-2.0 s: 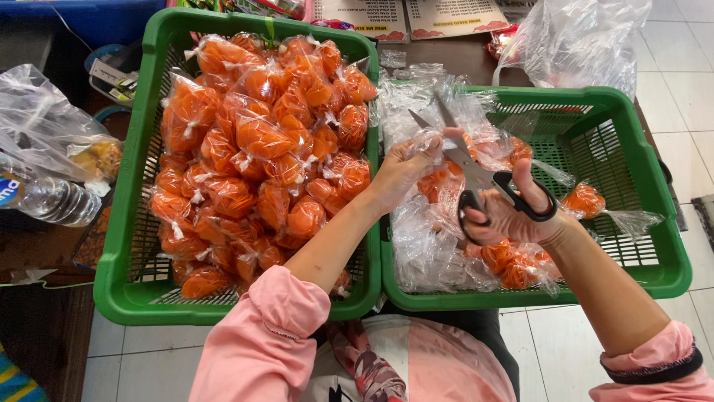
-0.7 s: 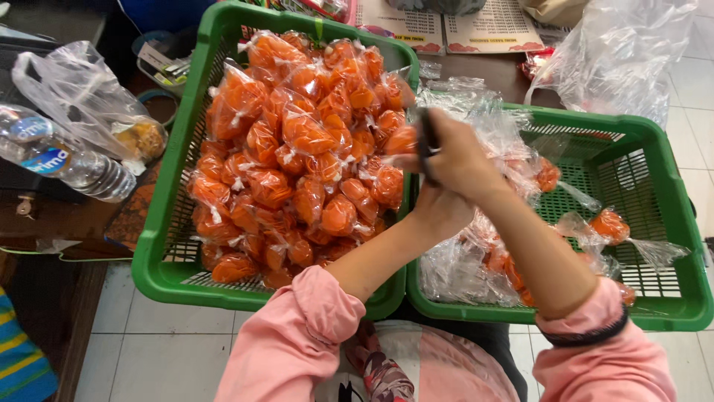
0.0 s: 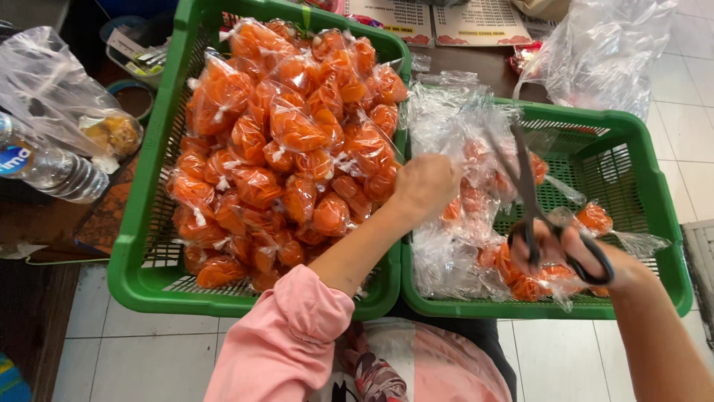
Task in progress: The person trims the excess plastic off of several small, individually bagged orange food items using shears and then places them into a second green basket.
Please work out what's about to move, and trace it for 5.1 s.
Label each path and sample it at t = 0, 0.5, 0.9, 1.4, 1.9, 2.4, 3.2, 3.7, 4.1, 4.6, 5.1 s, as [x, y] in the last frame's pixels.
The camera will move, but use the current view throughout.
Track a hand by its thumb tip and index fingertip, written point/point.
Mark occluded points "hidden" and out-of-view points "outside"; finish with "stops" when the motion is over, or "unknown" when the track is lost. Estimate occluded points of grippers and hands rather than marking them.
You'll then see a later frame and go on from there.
black-handled shears: [531, 207] [507, 233] [511, 229] [502, 192] [497, 175] [503, 180] [544, 141] [516, 140] [479, 124] [344, 91] [514, 116]
small bag of orange slices: hidden [453, 195] [457, 190] [466, 187] [462, 187] [471, 183] [474, 199] [473, 171] [445, 138] [396, 97] [394, 106]
left hand: [460, 171]/[443, 193] [455, 148]/[446, 171] [459, 145]/[447, 161] [474, 144]/[469, 150] [470, 142]/[478, 152] [488, 153]/[489, 173] [486, 173]/[492, 187] [456, 136]/[475, 144] [461, 182]/[458, 183] [472, 202]/[462, 183] [471, 206]/[467, 176]
right hand: [568, 236]/[526, 262] [559, 242]/[514, 296] [561, 241]/[514, 292] [565, 193]/[494, 250] [554, 178]/[481, 233] [556, 172]/[489, 230] [565, 160]/[512, 193] [468, 178]/[487, 161] [434, 152]/[461, 129] [372, 128]/[374, 107] [504, 153]/[517, 141]

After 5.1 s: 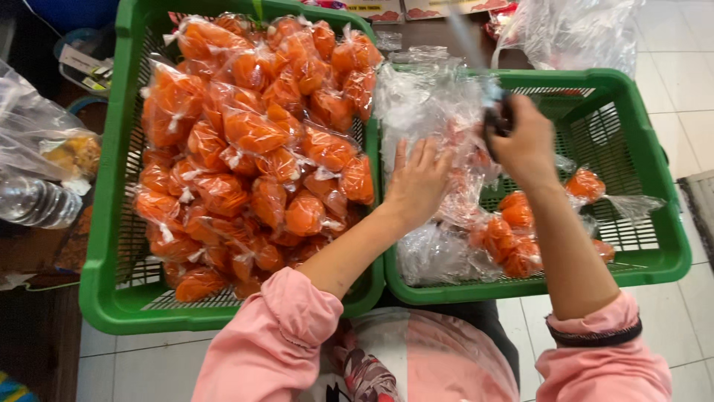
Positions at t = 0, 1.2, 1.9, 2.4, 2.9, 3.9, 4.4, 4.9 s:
black-handled shears: [489, 87] [540, 106] [497, 190] [487, 171] [477, 144] [504, 93] [387, 98] [328, 107]
small bag of orange slices: hidden [482, 134] [437, 154] [439, 159] [443, 159] [457, 142] [369, 128] [348, 138]
left hand: [455, 185]/[448, 155] [472, 166]/[465, 164] [413, 120]/[415, 127] [434, 128]/[438, 134] [429, 123]/[430, 127] [437, 120]/[443, 131] [440, 180]/[437, 182] [439, 179]/[440, 171]
right hand: [482, 127]/[495, 113] [482, 137]/[506, 133] [550, 217]/[515, 248] [547, 170]/[496, 235] [539, 128]/[509, 200] [458, 162]/[468, 130] [372, 136]/[381, 112] [350, 140]/[356, 116]

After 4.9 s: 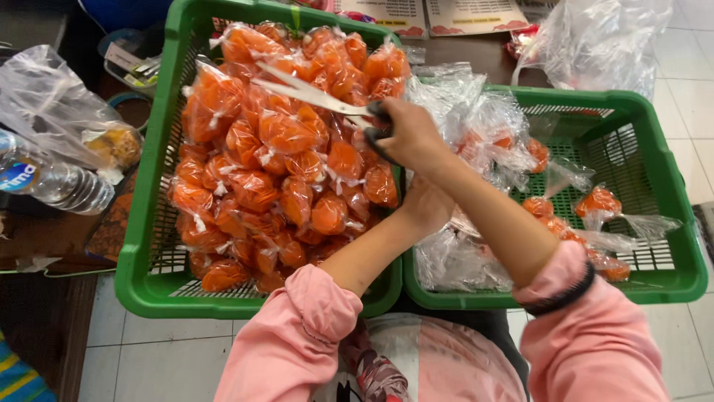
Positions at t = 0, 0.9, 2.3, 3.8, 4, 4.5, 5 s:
black-handled shears: [351, 109] [497, 193] [563, 150] [490, 169] [491, 167] [491, 171] [546, 117]
small bag of orange slices: hidden hidden [453, 186] [460, 184] [461, 183] [463, 182] [488, 175]
left hand: [453, 185]/[455, 177] [453, 180]/[451, 179] [455, 143]/[461, 138] [460, 140]/[469, 133] [458, 141]/[466, 134] [465, 151]/[472, 144] [471, 140]/[477, 141]
right hand: [370, 142]/[378, 119] [501, 232]/[513, 212] [596, 184]/[545, 207] [548, 162]/[499, 224] [541, 158]/[503, 220] [540, 158]/[499, 217] [498, 161]/[501, 150]

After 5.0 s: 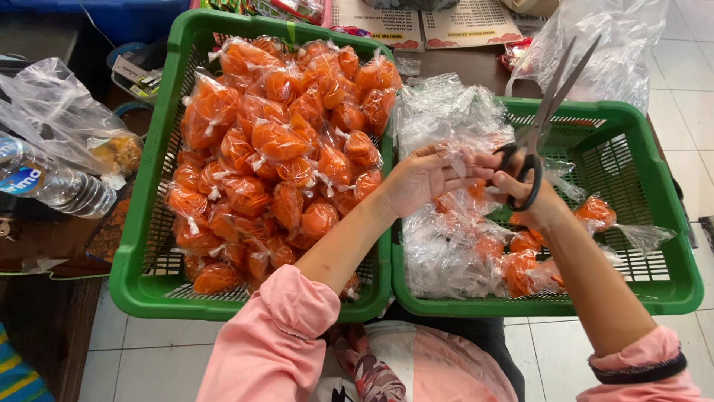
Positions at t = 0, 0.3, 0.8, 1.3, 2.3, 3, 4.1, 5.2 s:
black-handled shears: [537, 130] [551, 117] [390, 100] [496, 123] [526, 122] [513, 207] [493, 182] [564, 118]
small bag of orange slices: [477, 184] [494, 151] [378, 127] [387, 140] stops
small bag of orange slices: hidden hidden hidden hidden [484, 204] [450, 191] [450, 197] [488, 173]
left hand: [460, 151]/[465, 151] [454, 147]/[456, 149] [447, 211]/[445, 198] [453, 214]/[455, 194] [480, 178]/[487, 183] [452, 150]/[459, 143] [457, 170]/[467, 170] [469, 168]/[475, 168]
right hand: [490, 171]/[493, 161] [485, 151]/[499, 138] [378, 143]/[392, 109] [493, 150]/[511, 131] [503, 169]/[516, 156] [563, 215]/[528, 267] [547, 175]/[519, 239] [511, 175]/[521, 162]

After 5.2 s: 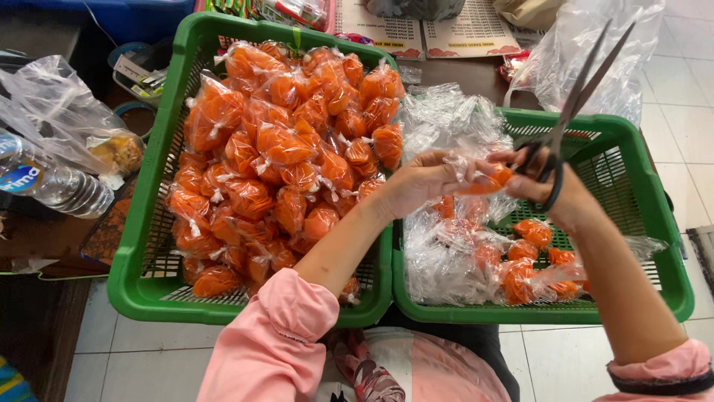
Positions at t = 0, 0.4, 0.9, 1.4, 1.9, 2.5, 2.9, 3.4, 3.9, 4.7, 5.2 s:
black-handled shears: [560, 126] [576, 106] [389, 110] [312, 120] [360, 135] [558, 172] [508, 159] [529, 195] [501, 197] [486, 182] [491, 168]
small bag of orange slices: [486, 179] [510, 142] [424, 131] [354, 122] [364, 178] stops
small bag of orange slices: hidden hidden hidden hidden hidden hidden [488, 209] [456, 170] [474, 180] [474, 199] [476, 219]
left hand: [468, 173]/[474, 173] [464, 182]/[463, 178] [445, 218]/[445, 208] [434, 207]/[433, 203] [436, 202]/[434, 193] [477, 214]/[500, 182] [482, 210]/[491, 195] [449, 147]/[463, 154] [459, 143]/[473, 149] [462, 153]/[477, 154] [473, 175]/[486, 191]
right hand: [508, 180]/[517, 169] [508, 138]/[524, 130] [379, 171]/[397, 142] [329, 173]/[341, 140] [367, 168]/[379, 151] [556, 202]/[571, 191] [505, 188]/[513, 177] [558, 234]/[527, 241] [556, 200]/[507, 255] [553, 172]/[493, 239] [558, 163]/[494, 225]

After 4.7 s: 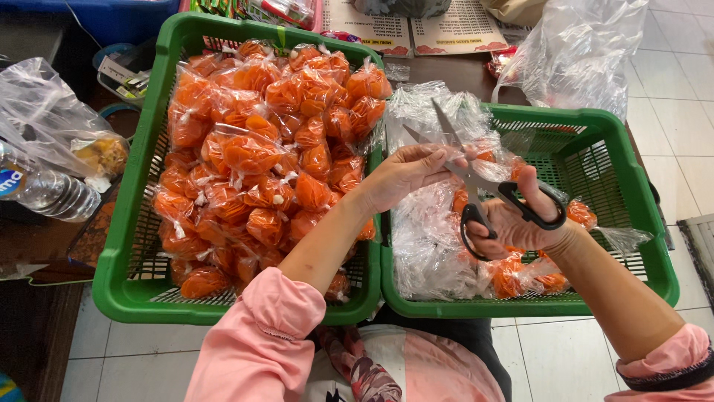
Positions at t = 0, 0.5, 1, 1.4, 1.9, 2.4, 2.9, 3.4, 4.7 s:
black-handled shears: [472, 180] [477, 165] [494, 140] [518, 87] [362, 122] [585, 199] [503, 205] [568, 255] [528, 142]
small bag of orange slices: [460, 197] [462, 217] [455, 192] [465, 115] [346, 159] stops
small bag of orange slices: [580, 214] [580, 214] [580, 214] [580, 214] [580, 214] [582, 225] [490, 218] [494, 213] [489, 167]
small bag of orange slices: [592, 282] [592, 282] [592, 282] [592, 282] [592, 282] [592, 282] [542, 286] [538, 289] hidden
small bag of orange slices: [508, 276] [508, 276] [508, 276] [508, 276] [508, 276] [508, 276] [475, 276] [468, 273] [468, 273]
left hand: [447, 150]/[462, 151] [458, 173]/[471, 188] [442, 149]/[451, 155] [444, 170]/[442, 175] [444, 217]/[436, 197] [451, 227]/[443, 190] [446, 223]/[439, 189] [423, 216]/[433, 184] [473, 201]/[478, 150]
right hand: [537, 168]/[480, 236] [542, 159]/[481, 222] [463, 193]/[468, 171] [452, 127]/[469, 115] [369, 164]/[381, 148] [559, 226]/[597, 225] [495, 244]/[506, 231] [560, 289]/[590, 288] [494, 173]/[504, 162]

